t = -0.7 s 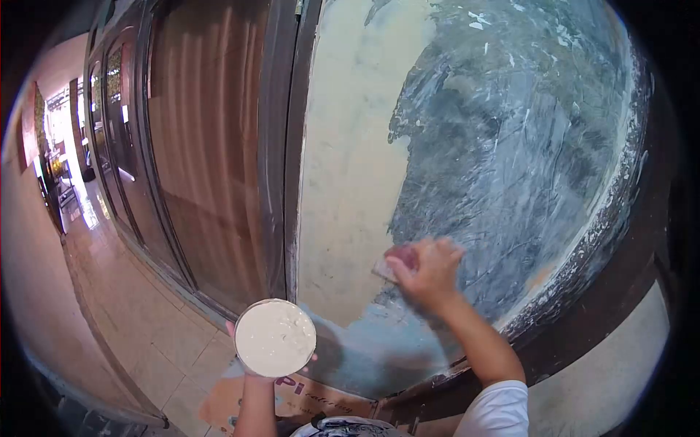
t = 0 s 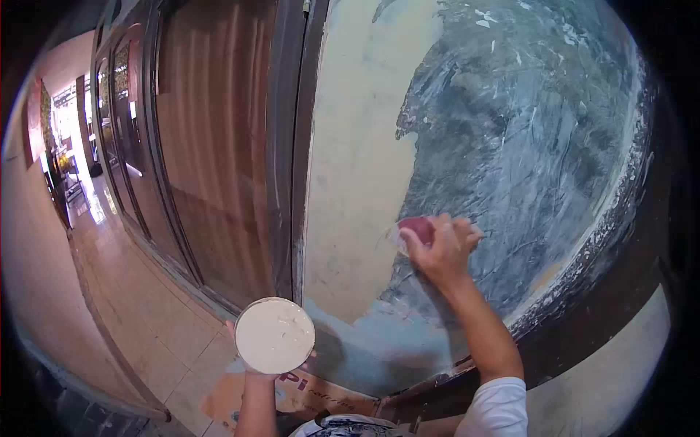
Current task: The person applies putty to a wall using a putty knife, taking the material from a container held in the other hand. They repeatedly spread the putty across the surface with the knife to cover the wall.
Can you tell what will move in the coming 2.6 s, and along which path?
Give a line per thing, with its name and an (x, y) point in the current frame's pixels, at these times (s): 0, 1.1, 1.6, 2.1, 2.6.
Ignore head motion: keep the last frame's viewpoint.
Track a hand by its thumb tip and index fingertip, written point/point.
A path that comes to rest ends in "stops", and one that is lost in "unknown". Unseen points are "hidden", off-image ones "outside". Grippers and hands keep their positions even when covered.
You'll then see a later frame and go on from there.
putty knife with red handle: (411, 233) (379, 283) (382, 287) (388, 288) (382, 295)
right hand: (407, 233)/(423, 226) (378, 281)/(388, 272) (376, 287)/(387, 271) (387, 287)/(395, 275) (380, 305)/(382, 292)

